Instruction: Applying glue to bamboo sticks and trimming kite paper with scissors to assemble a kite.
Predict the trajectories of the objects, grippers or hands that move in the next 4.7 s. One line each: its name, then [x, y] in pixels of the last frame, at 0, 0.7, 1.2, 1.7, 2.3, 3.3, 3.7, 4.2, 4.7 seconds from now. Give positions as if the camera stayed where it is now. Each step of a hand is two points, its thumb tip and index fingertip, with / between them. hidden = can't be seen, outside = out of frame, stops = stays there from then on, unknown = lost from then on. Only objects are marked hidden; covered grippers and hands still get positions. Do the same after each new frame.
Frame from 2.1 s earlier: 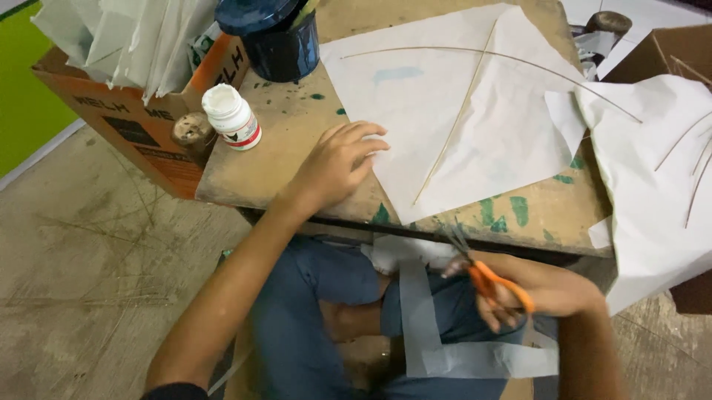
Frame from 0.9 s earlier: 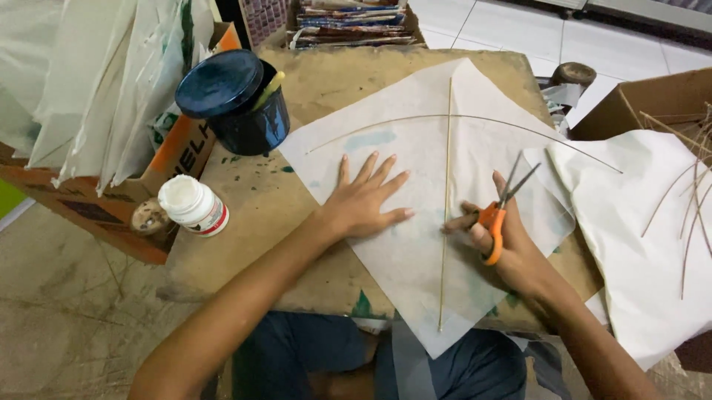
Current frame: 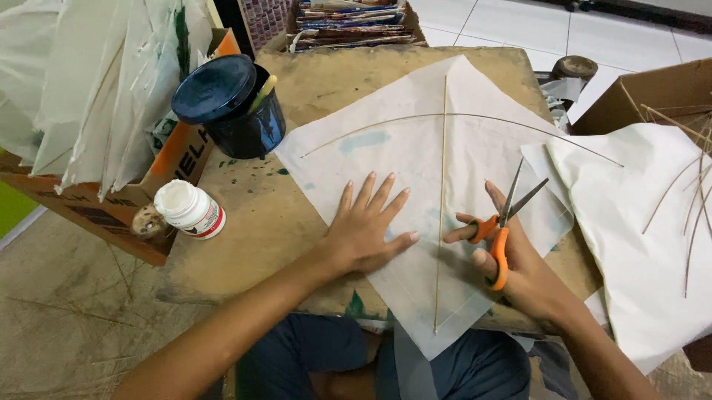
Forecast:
orange-handled scissors: [501, 228] [498, 220] [495, 221] [500, 212] [486, 194] [470, 212] [503, 192] [509, 220] [523, 205]
white kite paper with bamboo frame: [436, 189] [436, 189] [436, 190] [437, 192] [433, 200] [431, 205] [421, 209] [403, 208] [407, 181]
left hand: [417, 236]/[407, 190] [428, 242]/[419, 195] [430, 248]/[419, 199] [406, 207]/[395, 170] [369, 210]/[357, 175] [339, 203]/[323, 171] [355, 215]/[345, 178] [367, 241]/[370, 195] [413, 224]/[416, 179]
right hand: [475, 255]/[485, 184] [471, 241]/[488, 177] [470, 241]/[488, 179] [473, 233]/[495, 170] [451, 211]/[491, 159] [437, 232]/[476, 174] [466, 207]/[516, 142] [474, 251]/[529, 158] [481, 232]/[540, 147]

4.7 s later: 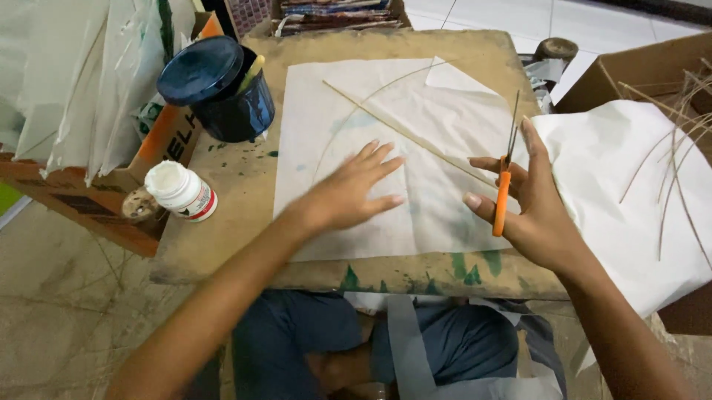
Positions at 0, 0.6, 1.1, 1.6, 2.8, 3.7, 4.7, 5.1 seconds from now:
orange-handled scissors: [505, 173] [510, 171] [525, 175] [498, 181] [608, 181] [546, 202] [560, 202] [572, 214]
white kite paper with bamboo frame: [395, 158] [398, 147] [403, 143] [397, 148] [416, 125] [419, 127] [418, 138] [394, 147]
left hand: [401, 199]/[403, 157] [395, 194]/[384, 156] [372, 186]/[375, 152] [364, 194]/[365, 158] [410, 195]/[414, 167] [413, 189]/[411, 156] [457, 199]/[447, 160] [434, 208]/[418, 170]
right hand: [466, 200]/[521, 117] [471, 197]/[524, 114] [486, 200]/[535, 117] [464, 206]/[508, 131] [559, 186]/[627, 145] [499, 220]/[548, 157] [513, 216]/[561, 152] [538, 231]/[565, 171]

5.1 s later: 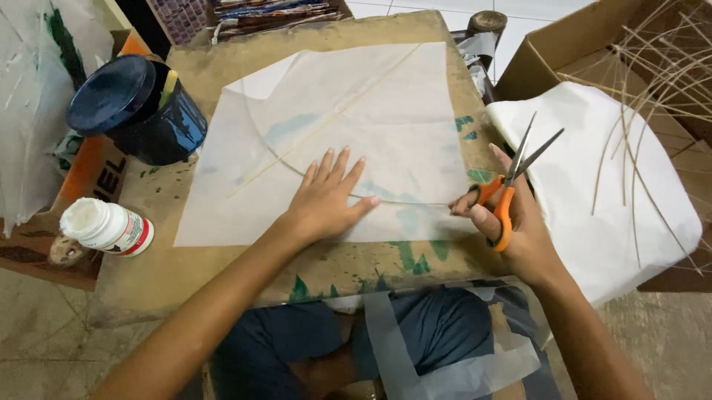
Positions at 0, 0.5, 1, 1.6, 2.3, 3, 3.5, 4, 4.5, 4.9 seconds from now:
orange-handled scissors: [505, 188] [522, 234] [499, 288] [486, 374] [483, 389] [477, 376] [474, 369] [475, 368] [473, 370] [474, 374]
white kite paper with bamboo frame: [332, 144] [327, 155] [343, 179] [347, 195] [345, 210] [350, 224] stops
left hand: [379, 201]/[362, 164] [413, 229]/[411, 192] [439, 272]/[444, 230] [443, 312]/[455, 263] [446, 312]/[464, 281] [440, 328]/[464, 302] [450, 306]/[468, 276] [448, 314]/[458, 280] [453, 345]/[463, 294] [451, 337]/[461, 292]
right hand: [473, 210]/[494, 145] [519, 255]/[491, 196] [515, 319]/[458, 252] outside/[444, 340] outside/[440, 362] outside/[437, 352] outside/[432, 351] outside/[433, 353] outside/[432, 357] outside/[429, 361]

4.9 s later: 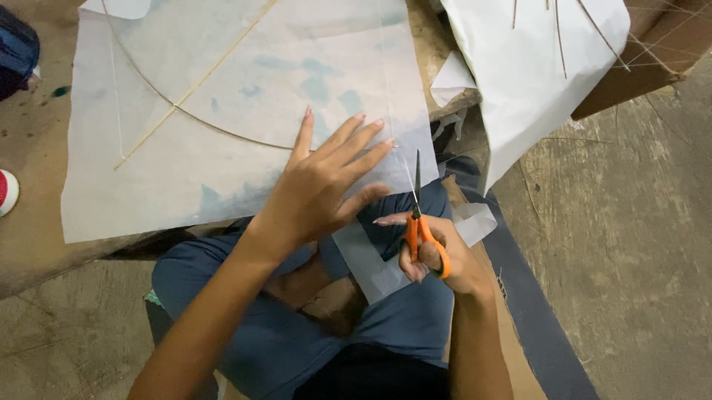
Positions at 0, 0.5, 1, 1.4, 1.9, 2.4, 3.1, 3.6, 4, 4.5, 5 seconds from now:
left hand: [389, 190]/[392, 144] [372, 168]/[377, 132] [362, 155]/[367, 121] [372, 173]/[378, 133] [373, 178]/[378, 134] [373, 181]/[377, 134] stops
right hand: [424, 242]/[377, 225] [425, 246]/[379, 228] [411, 249]/[376, 230] [419, 245]/[374, 227] [412, 242]/[376, 226] [418, 248]/[372, 228] [417, 242]/[373, 229] [417, 244]/[373, 231] [419, 250]/[375, 234] [419, 250]/[376, 237] [417, 255]/[378, 240]

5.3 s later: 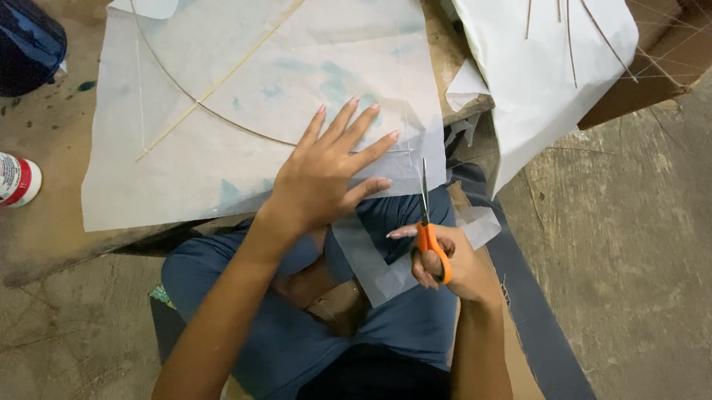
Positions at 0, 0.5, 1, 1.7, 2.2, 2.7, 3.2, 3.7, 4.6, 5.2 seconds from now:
right hand: [422, 254]/[390, 239] [432, 249]/[383, 221] [411, 258]/[394, 198] [441, 227]/[382, 204] [444, 266]/[373, 244] [428, 259]/[379, 247] [416, 248]/[380, 245] [423, 250]/[380, 246] stops

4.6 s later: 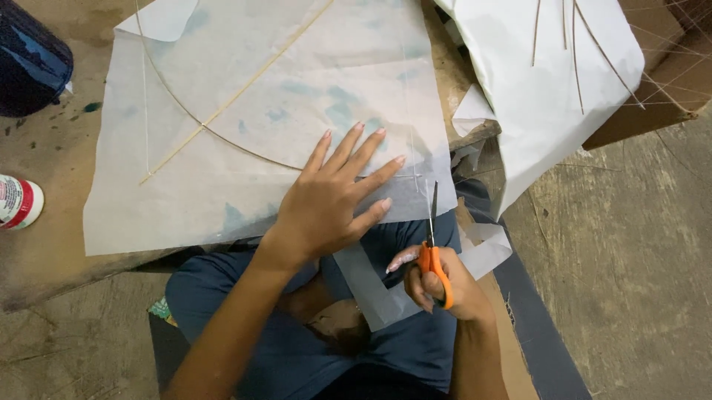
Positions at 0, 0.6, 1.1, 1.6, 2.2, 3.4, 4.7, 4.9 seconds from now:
orange-handled scissors: [432, 250] [431, 251] [429, 249] [430, 248] [430, 245] [428, 240] [427, 236] [427, 234]
right hand: [428, 273]/[390, 273] [430, 276]/[386, 272] [423, 272]/[390, 275] [429, 272]/[387, 271] [426, 267]/[390, 274] [419, 262]/[391, 268] [423, 253]/[390, 263] [423, 253]/[386, 261]

